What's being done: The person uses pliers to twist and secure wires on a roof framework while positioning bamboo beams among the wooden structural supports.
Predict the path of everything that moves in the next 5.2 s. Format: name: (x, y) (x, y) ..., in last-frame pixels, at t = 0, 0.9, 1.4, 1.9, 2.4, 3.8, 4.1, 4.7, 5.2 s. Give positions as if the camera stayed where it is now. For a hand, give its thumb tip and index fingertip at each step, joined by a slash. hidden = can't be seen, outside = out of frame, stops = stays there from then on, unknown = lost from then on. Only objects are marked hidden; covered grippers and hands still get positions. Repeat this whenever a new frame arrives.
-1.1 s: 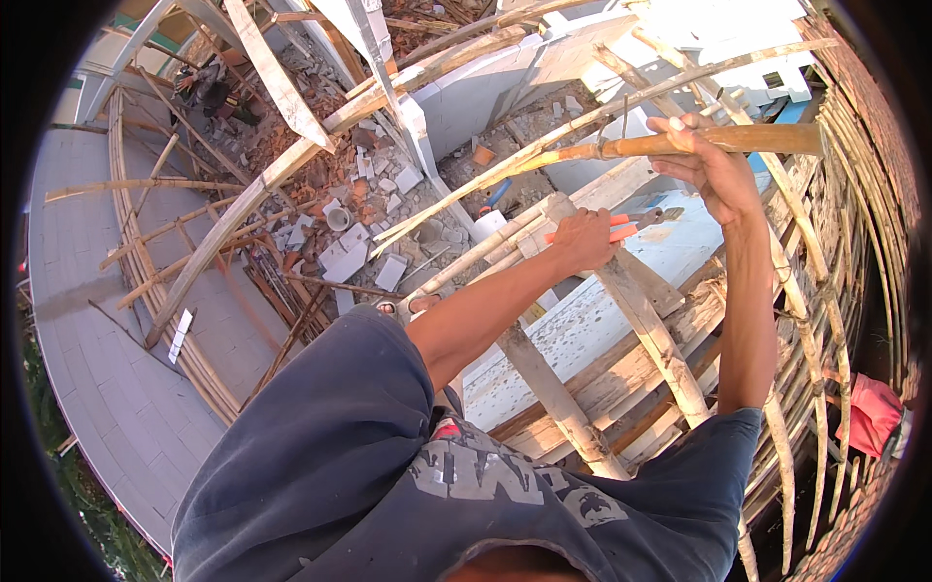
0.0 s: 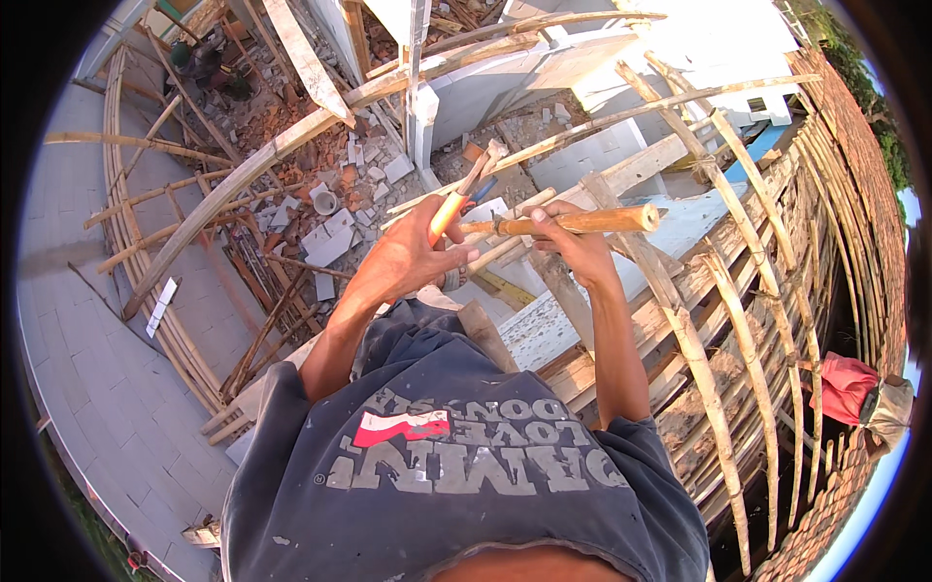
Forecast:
orange-handled pliers: (460, 195) (298, 225) (244, 307) (231, 320) (263, 293) (182, 404) (152, 434) (204, 413) (209, 419)
short bamboo stick: (532, 226) (346, 263) (301, 293) (281, 308) (304, 295) (228, 391) (201, 417) (235, 398) (239, 398)
left hand: (474, 256)/(462, 216) (336, 256)/(322, 245) (277, 304)/(261, 300) (263, 320)/(248, 313) (297, 302)/(279, 296) (204, 392)/(193, 395) (169, 420)/(163, 422) (215, 398)/(210, 403) (214, 401)/(210, 408)
right hand: (537, 213)/(535, 223) (551, 290)/(574, 255) (554, 306)/(571, 285) (560, 304)/(574, 286) (561, 304)/(572, 284) (569, 293)/(573, 276) stops

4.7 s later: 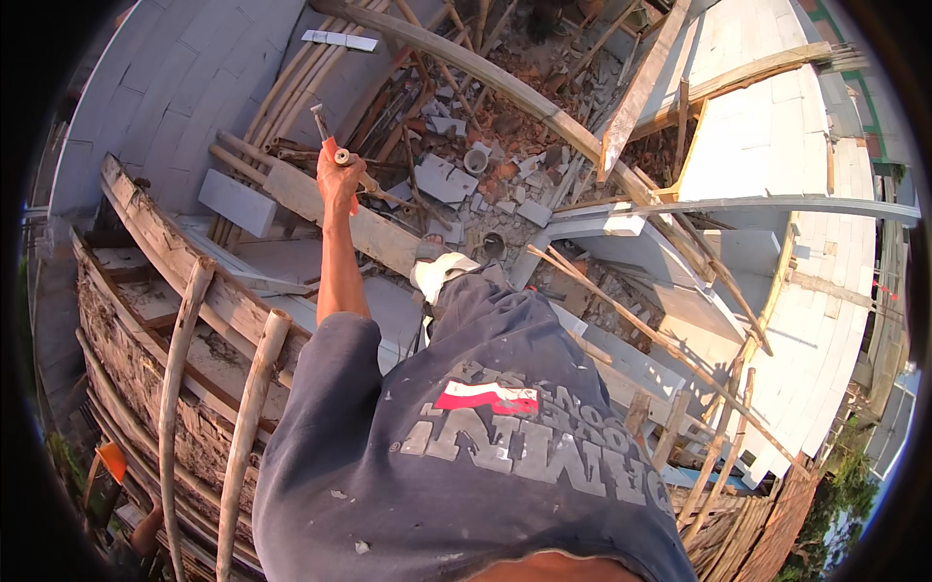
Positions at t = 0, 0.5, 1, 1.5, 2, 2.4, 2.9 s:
orange-handled pliers: (331, 148) (315, 154) (227, 86) (226, 84) (340, 197) (408, 254) (399, 238)
short bamboo stick: (373, 186) (363, 188) (314, 152) (316, 151) hidden hidden hidden
left hand: (361, 160)/(349, 154) (343, 155)/(330, 152) (267, 84)/(251, 88) (266, 77)/(250, 87) (366, 194)/(359, 196) (415, 273)/(414, 264) (408, 252)/(407, 257)

